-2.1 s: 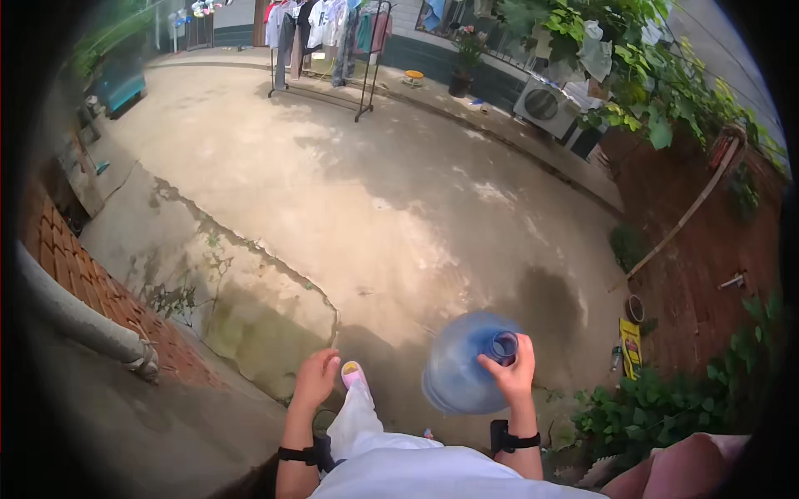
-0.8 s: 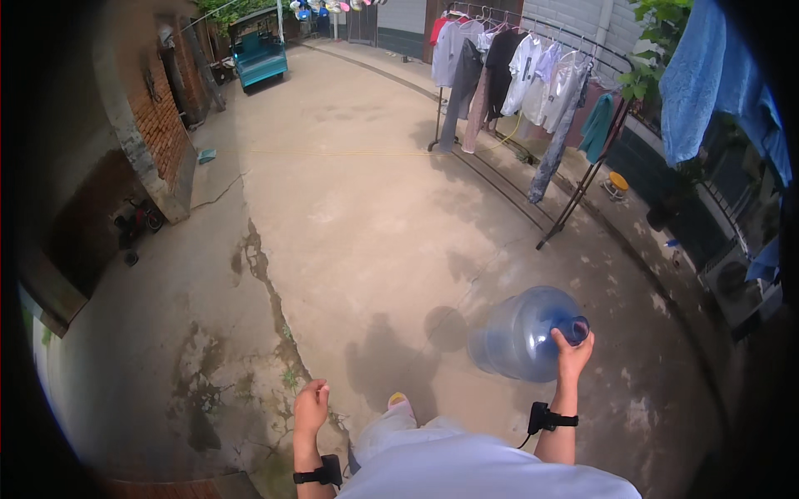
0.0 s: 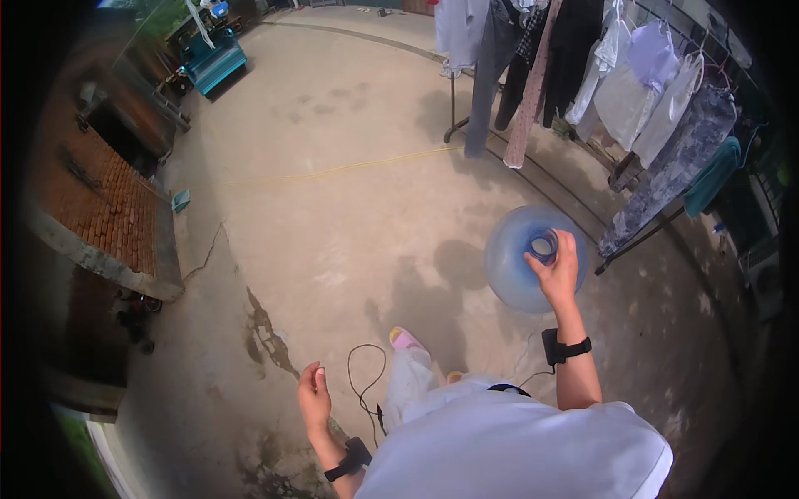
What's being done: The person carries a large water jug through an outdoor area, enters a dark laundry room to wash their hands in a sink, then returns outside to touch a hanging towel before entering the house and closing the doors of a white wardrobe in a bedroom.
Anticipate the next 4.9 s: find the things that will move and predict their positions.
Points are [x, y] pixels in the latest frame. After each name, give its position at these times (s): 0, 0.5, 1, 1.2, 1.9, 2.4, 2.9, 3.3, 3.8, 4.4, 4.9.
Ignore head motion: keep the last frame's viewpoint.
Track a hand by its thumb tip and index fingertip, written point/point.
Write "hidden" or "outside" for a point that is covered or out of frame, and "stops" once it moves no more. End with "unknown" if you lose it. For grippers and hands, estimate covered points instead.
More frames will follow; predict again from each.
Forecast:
large blue water jug: [534, 258] [414, 100] [382, 54] [374, 40] [428, 16] [462, 19] [492, 22] [503, 40] [503, 48] stops
left hand: [321, 370]/[319, 364] [297, 173]/[298, 176] [315, 105]/[315, 109] [321, 89]/[321, 92] [390, 19]/[390, 21] [391, 19]/[391, 21] [419, 8]/[419, 10] [428, 11]/[427, 13] [439, 5]/[440, 7] [439, 10]/[442, 12] [436, 20]/[440, 22]
right hand: [532, 255]/[551, 230] [415, 107]/[416, 83] [374, 56]/[377, 43] [368, 40]/[371, 29] [421, 11]/[431, 7] [459, 15]/[468, 12] [490, 18]/[500, 17] [500, 37]/[509, 37] [500, 44]/[510, 47] [453, 55]/[450, 59] [365, 70]/[363, 74]

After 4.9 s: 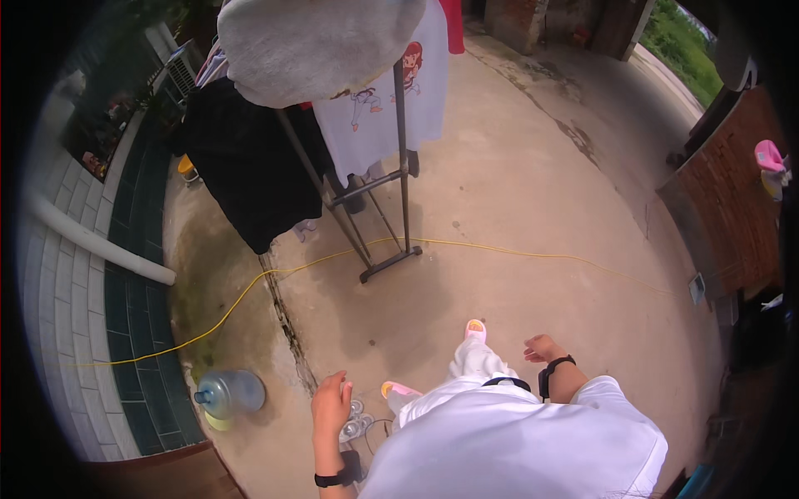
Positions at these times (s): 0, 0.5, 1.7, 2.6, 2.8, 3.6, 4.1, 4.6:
left hand: [348, 385]/[342, 375] [504, 236]/[497, 231] [504, 65]/[499, 65] [469, 15]/[467, 16] [458, 7]/[456, 8] outside outside outside
right hand: [525, 341]/[525, 345] [586, 288]/[583, 290] [581, 121]/[580, 123] [539, 78]/[539, 81] [514, 33]/[513, 34] outside outside outside

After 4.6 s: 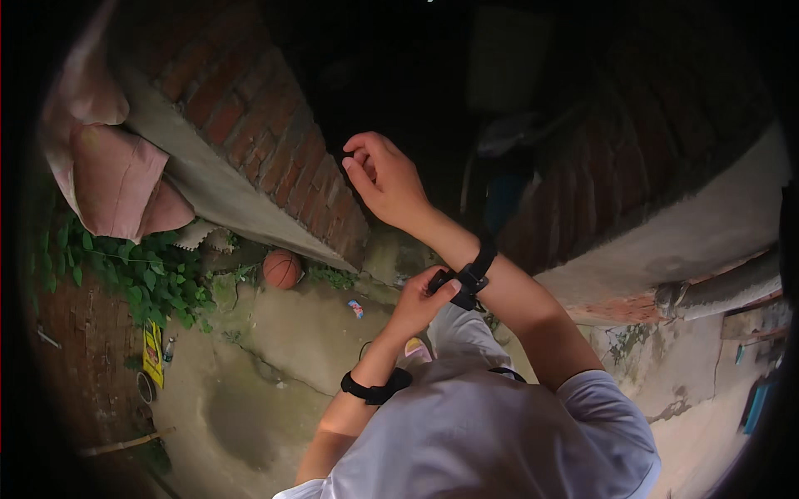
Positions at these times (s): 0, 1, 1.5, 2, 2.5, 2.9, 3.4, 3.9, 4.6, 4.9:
left hand: [456, 282]/[455, 278] [342, 77]/[341, 82] [362, 19]/[361, 21] [349, 12]/[348, 15] outside outside outside outside outside outside
right hand: [351, 169]/[350, 158] [430, 55]/[432, 54] [456, 35]/[465, 38] outside outside outside outside outside outside outside

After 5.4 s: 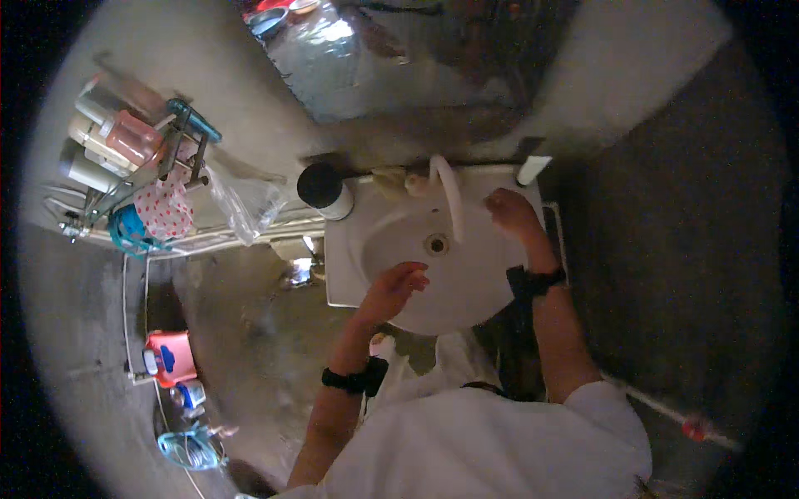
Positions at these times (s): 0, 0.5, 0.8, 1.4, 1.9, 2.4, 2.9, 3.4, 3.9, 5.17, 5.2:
yellow cleaning cloth: [390, 181] [390, 181] [390, 181] [390, 181] [389, 173] hidden hidden hidden [443, 245] stops
left hand: [417, 278]/[421, 269] [451, 255]/[450, 248] [468, 246]/[466, 229] [470, 230]/[462, 225] [419, 193]/[407, 179] [468, 245]/[463, 237] [478, 239]/[466, 227] [472, 228]/[459, 217] [450, 215]/[447, 202] [444, 249]/[441, 244] [446, 249]/[442, 243]
right hand: [486, 206]/[486, 200] [436, 181]/[433, 172] [452, 203]/[450, 191] [470, 225]/[448, 225] [470, 226]/[444, 220] [476, 234]/[458, 236] [467, 239]/[459, 232] [473, 233]/[447, 229] [447, 236]/[440, 238] [507, 192]/[516, 179] [515, 185]/[523, 172]

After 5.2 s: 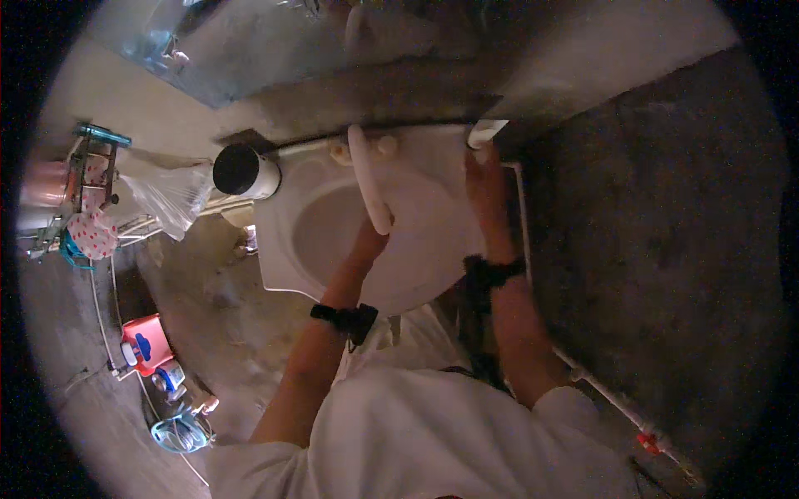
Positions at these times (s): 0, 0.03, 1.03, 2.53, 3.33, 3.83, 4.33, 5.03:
yellow cleaning cloth: [386, 221] [386, 222] hidden [460, 184] [413, 150] [479, 135] [464, 249] [448, 259]
white squeeze tube: [486, 132] [484, 134] [347, 250] [297, 284] [321, 274] [359, 278] [504, 161] [500, 139]
left hand: [394, 220]/[391, 213] [395, 221]/[392, 213] [349, 250]/[337, 237] [303, 289]/[295, 280] [323, 280]/[312, 266] [357, 287]/[359, 263] [495, 168]/[495, 153] [470, 202]/[458, 179]
right hand: [468, 158]/[480, 142] [478, 150]/[489, 135] [416, 223]/[420, 222] [455, 197]/[453, 180] [422, 169]/[413, 149] [480, 158]/[469, 149] [475, 274]/[458, 261] [451, 281]/[438, 261]

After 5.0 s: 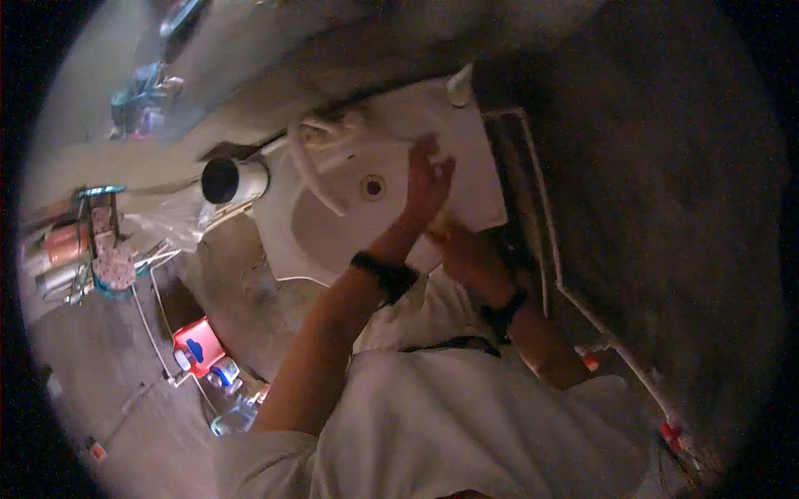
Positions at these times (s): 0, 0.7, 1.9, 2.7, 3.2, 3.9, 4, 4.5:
yellow cleaning cloth: [441, 226] [395, 242] [255, 165] [272, 214] [365, 286] [339, 193] [336, 214] [352, 245]
white jar with black lid: [233, 181] [229, 182] [262, 285] [205, 195] [234, 169] [215, 184] stops
left hand: [453, 159]/[434, 138] [252, 165]/[197, 173] [292, 296]/[249, 273] [236, 198]/[193, 172] [259, 177]/[223, 148] [287, 274]/[268, 256] [287, 280]/[272, 263] [327, 259]/[320, 244]
right hand: [451, 248]/[432, 229] [399, 240]/[392, 232] [262, 187]/[258, 181] [292, 222]/[269, 222] [367, 290]/[370, 284] [331, 213]/[334, 205] [341, 226]/[343, 219] [358, 249]/[357, 244]

